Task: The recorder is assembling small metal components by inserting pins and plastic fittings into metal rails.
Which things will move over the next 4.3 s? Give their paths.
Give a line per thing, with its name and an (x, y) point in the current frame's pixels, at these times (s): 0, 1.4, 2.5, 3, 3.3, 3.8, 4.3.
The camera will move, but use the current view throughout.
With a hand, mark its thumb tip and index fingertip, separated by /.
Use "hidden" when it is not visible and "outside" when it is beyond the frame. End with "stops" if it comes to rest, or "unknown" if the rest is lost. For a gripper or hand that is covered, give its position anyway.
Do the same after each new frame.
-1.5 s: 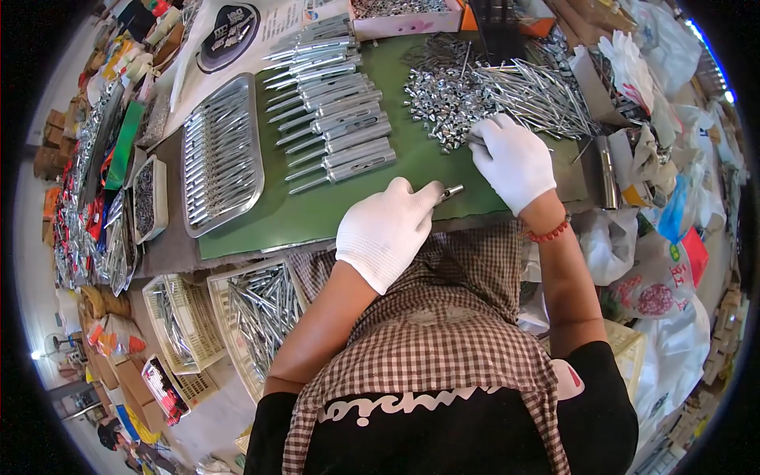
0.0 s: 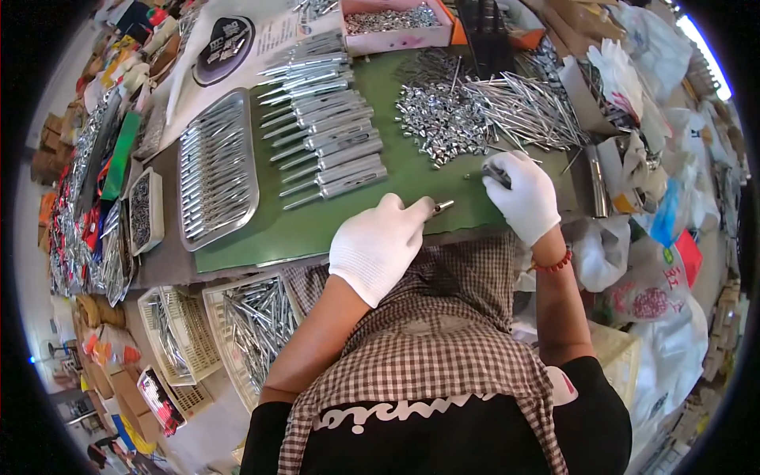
metal rail with pin: (344, 185) (344, 185) (344, 185) (344, 185) (376, 189) (357, 194) (379, 206)
small metal rod tool: (496, 175) (461, 208) (489, 174) (476, 170) hidden hidden hidden
left hand: (416, 225)/(423, 211) (419, 230)/(428, 206) (417, 228)/(404, 218) (308, 282)/(306, 268) (381, 204)/(371, 189) (364, 210)/(355, 193) (382, 224)/(373, 205)
right hand: (489, 177)/(489, 165) (449, 212)/(457, 204) (509, 150)/(481, 185) (485, 146)/(463, 179) (464, 169)/(452, 177) (452, 166)/(429, 160) (442, 189)/(423, 189)

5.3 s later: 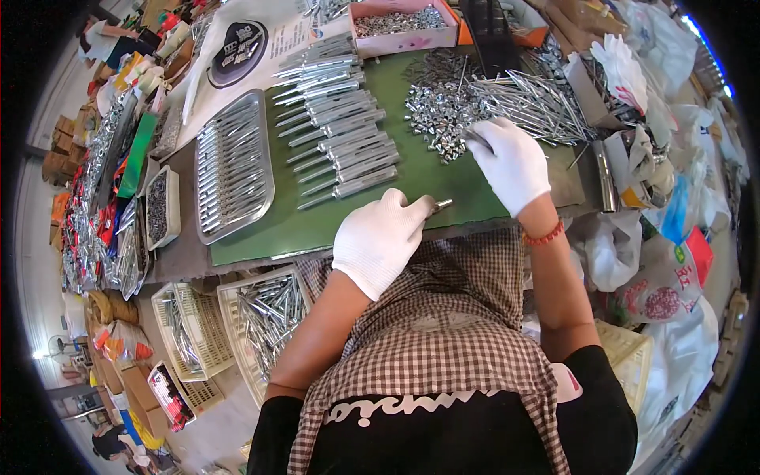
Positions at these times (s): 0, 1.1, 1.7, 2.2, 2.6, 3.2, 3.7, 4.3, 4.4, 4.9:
metal rail with pin: (432, 209) (438, 212) (435, 213) (445, 215) (446, 212) (439, 207) (436, 214) (302, 289) hidden hidden
metal rail with pin: (356, 186) (356, 186) (356, 186) (356, 186) (356, 186) (356, 186) (356, 186) (356, 186) (356, 186) (376, 180)
small metal rod tool: (477, 138) (489, 153) (468, 194) (466, 213) (463, 206) (459, 176) (470, 175) (484, 175) (480, 173) (470, 169)
left hand: (415, 220)/(424, 206) (420, 226)/(426, 211) (420, 224)/(427, 211) (429, 231)/(431, 212) (427, 229)/(432, 208) (422, 227)/(426, 210) (426, 229)/(425, 216) (313, 297)/(303, 291) (289, 322)/(282, 319) (373, 192)/(368, 181)
right hand: (469, 142)/(468, 136) (472, 157)/(477, 151) (458, 196)/(459, 188) (456, 217)/(459, 210) (455, 211)/(461, 205) (455, 178)/(456, 183) (475, 151)/(457, 194) (500, 147)/(474, 184) (495, 145)/(469, 183) (453, 175)/(438, 172)

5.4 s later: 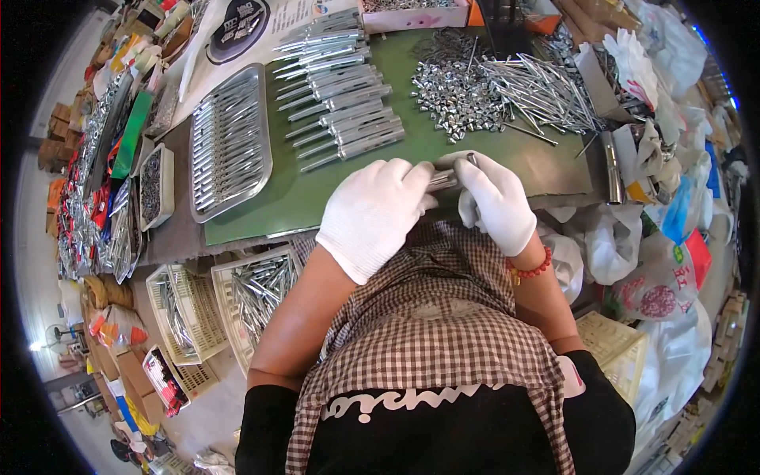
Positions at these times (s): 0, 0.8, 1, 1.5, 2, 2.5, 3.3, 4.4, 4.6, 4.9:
small metal rod tool: (471, 160) (471, 173) (481, 173) (486, 172) (470, 88) (466, 181) hidden (468, 180) (499, 139) hidden
left hand: (419, 201)/(419, 173) (425, 210)/(428, 180) (417, 204)/(431, 178) (420, 198)/(436, 178) (423, 200)/(429, 186) (423, 199)/(428, 185) (423, 203)/(429, 190) (422, 205)/(432, 184) (428, 202)/(433, 184) (429, 206)/(428, 195)
right hand: (461, 163)/(443, 170) (462, 175)/(455, 185) (462, 183)/(465, 176) (469, 179)/(467, 164) (472, 94)/(475, 87) (454, 181)/(451, 171) (479, 145)/(476, 139) (457, 179)/(451, 164) (500, 119)/(470, 140) (479, 129)/(454, 167)

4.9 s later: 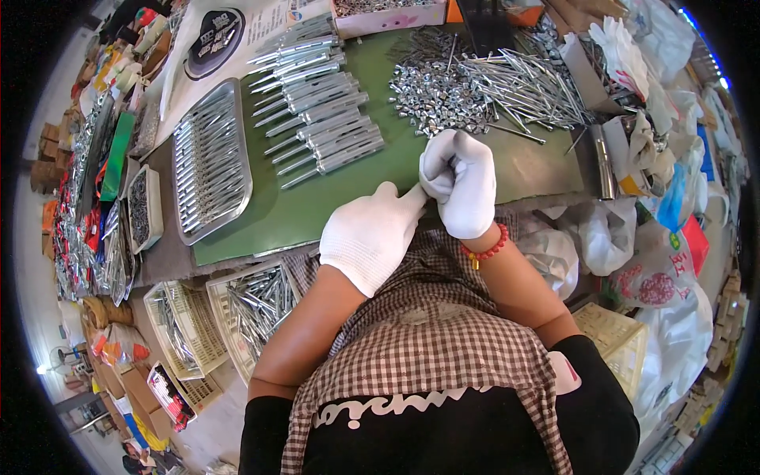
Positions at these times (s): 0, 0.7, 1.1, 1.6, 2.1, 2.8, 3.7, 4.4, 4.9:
metal rail with pin: (342, 158) (342, 158) (342, 158) (345, 176) (399, 193) (427, 202) (434, 196) (426, 190) (424, 190)
small metal rod tool: hidden hidden hidden hidden (445, 166) (465, 170) (475, 170) (472, 148) (469, 133)
left hand: (414, 211)/(414, 200) (282, 324)/(271, 316) (316, 211)/(310, 192) (363, 182)/(357, 167) (395, 206)/(396, 174) (411, 209)/(423, 180) (412, 206)/(426, 184) (408, 199)/(417, 185) (409, 200)/(416, 187)
right hand: (461, 129)/(437, 171) (461, 135)/(435, 171) (452, 126)/(428, 162) (452, 153)/(430, 147) (433, 174)/(432, 182) (451, 181)/(451, 185) (457, 173)/(467, 187) (431, 91)/(423, 81) (460, 139)/(460, 131)

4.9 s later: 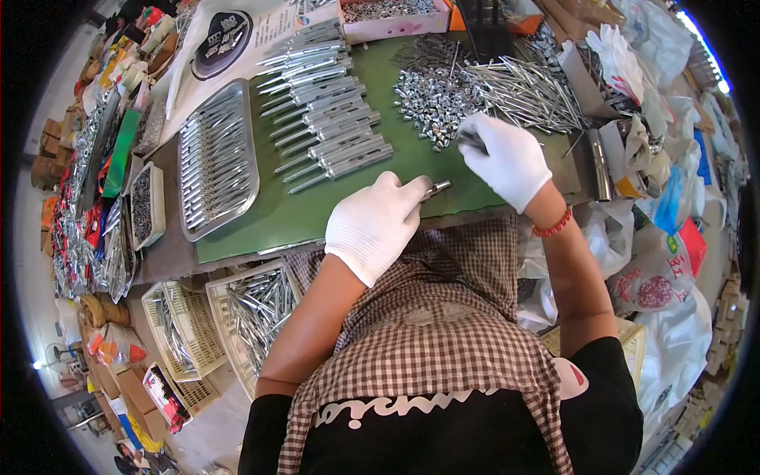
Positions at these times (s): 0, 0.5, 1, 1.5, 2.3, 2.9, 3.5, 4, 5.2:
metal rail with pin: (430, 191) (444, 193) (449, 190) (452, 186) (450, 195) (449, 200) (453, 193) (447, 198) (243, 282)
small metal rod tool: (471, 140) (469, 172) (474, 160) (487, 174) (499, 146) (473, 196) (486, 170) hidden (564, 144)
left hand: (413, 204)/(419, 191) (435, 203)/(441, 190) (443, 195)/(449, 181) (441, 195)/(447, 178) (432, 204)/(441, 191) (430, 209)/(442, 193) (438, 210)/(445, 193) (437, 205)/(434, 199) (254, 289)/(244, 285)
right hand: (463, 145)/(463, 138) (460, 182)/(457, 166) (469, 166)/(460, 143) (475, 180)/(475, 170) (490, 148)/(491, 142) (466, 196)/(467, 190) (471, 169)/(478, 176) (499, 134)/(472, 180) (574, 116)/(556, 142)

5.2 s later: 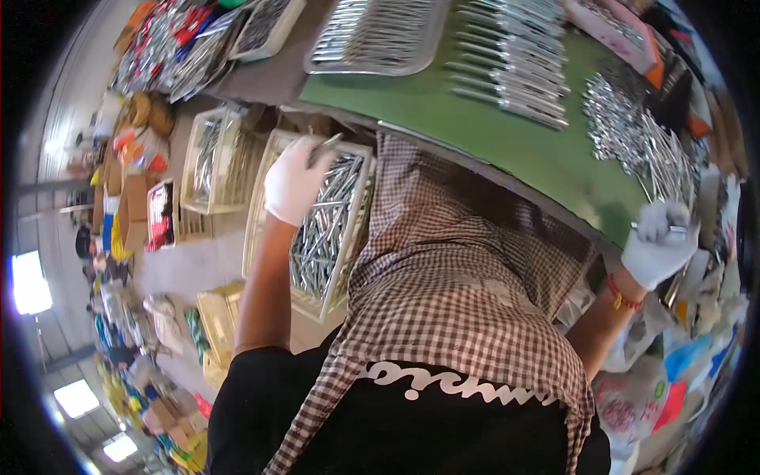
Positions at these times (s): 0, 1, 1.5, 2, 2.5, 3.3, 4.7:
metal rail with pin: (518, 110) (531, 117) (532, 129) (556, 181) (568, 183) stops
small metal rod tool: (674, 230) (650, 206) (635, 193) (595, 199) (620, 197) (588, 190) (627, 190)
left hand: (331, 159)/(321, 151) (520, 124)/(525, 111) (519, 139)/(532, 121) (542, 183)/(563, 167) (546, 182)/(565, 175) stops
right hand: (693, 216)/(671, 223) (533, 152)/(546, 151) (624, 187)/(620, 173) (586, 196)/(574, 188) (609, 192)/(614, 185) (578, 189)/(582, 182) (620, 184)/(623, 182)

